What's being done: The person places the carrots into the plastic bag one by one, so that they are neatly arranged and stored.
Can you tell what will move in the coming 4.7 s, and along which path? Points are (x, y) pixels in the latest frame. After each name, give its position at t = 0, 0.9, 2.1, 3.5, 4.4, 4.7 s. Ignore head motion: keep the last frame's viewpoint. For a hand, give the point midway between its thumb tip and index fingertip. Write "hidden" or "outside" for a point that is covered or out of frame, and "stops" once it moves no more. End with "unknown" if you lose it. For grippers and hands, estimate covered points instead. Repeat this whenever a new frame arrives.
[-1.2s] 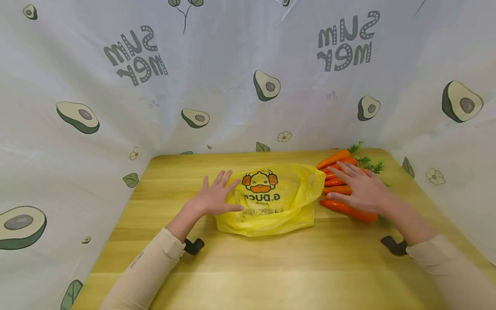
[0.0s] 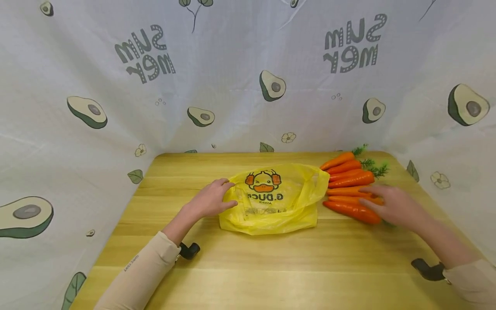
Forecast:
glossy dark orange carrot: (354, 210) (354, 210) (354, 213) (359, 203) (370, 178) (365, 169)
right hand: (369, 198) (375, 213) (374, 218) (379, 207) (390, 182) (387, 172)

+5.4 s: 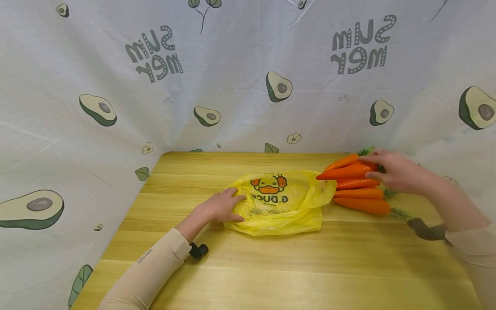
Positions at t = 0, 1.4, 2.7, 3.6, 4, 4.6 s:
glossy dark orange carrot: (349, 172) (340, 192) (311, 171) (280, 173) (276, 178) (280, 182)
right hand: (373, 170) (359, 194) (333, 172) (302, 173) (296, 179) (301, 183)

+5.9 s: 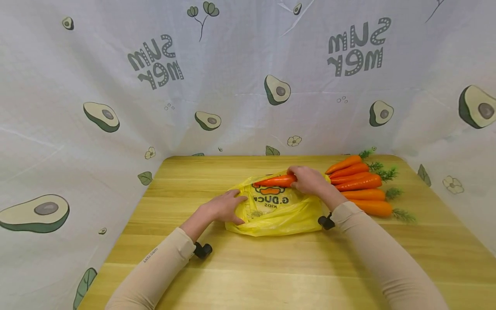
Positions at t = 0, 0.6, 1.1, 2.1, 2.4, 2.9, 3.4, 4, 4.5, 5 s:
right hand: (299, 180) (297, 180) (298, 179) (315, 176) (323, 175) (339, 177) (355, 183) (365, 194) (368, 201) (372, 203)

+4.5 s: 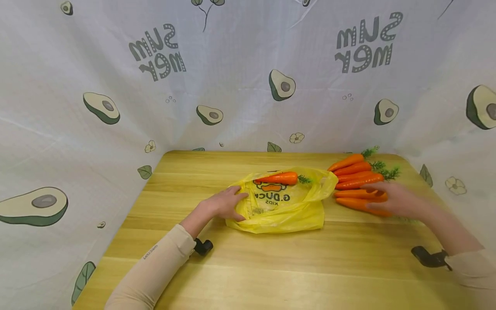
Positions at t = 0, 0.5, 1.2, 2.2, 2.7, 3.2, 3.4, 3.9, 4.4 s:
matte light orange carrot: (362, 205) (362, 205) (362, 205) (368, 211) (369, 213) (368, 211) (368, 207) (374, 199) (381, 189)
right hand: (371, 201) (376, 202) (384, 209) (388, 212) (388, 213) (386, 211) (388, 208) (395, 200) (397, 190)

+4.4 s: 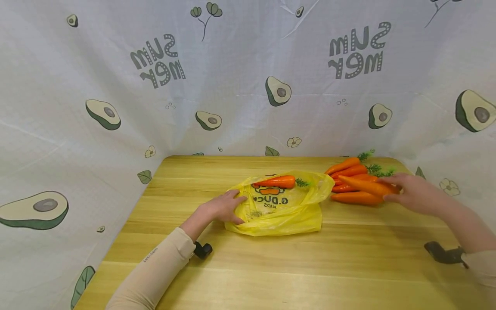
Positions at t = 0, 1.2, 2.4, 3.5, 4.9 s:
matte light orange carrot: (370, 186) (332, 175) (295, 176) (274, 185) (274, 190)
right hand: (392, 191) (352, 179) (315, 178) (294, 186) (294, 189)

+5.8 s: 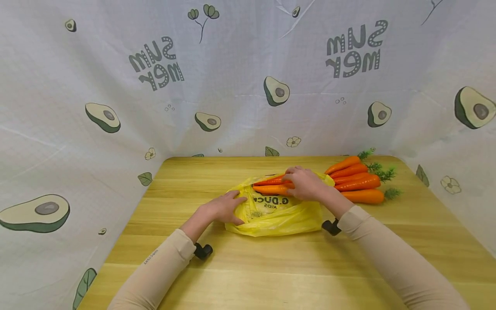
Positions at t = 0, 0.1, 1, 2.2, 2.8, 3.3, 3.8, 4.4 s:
right hand: (293, 188) (294, 187) (327, 174) (365, 180) (373, 184) (374, 194) unknown

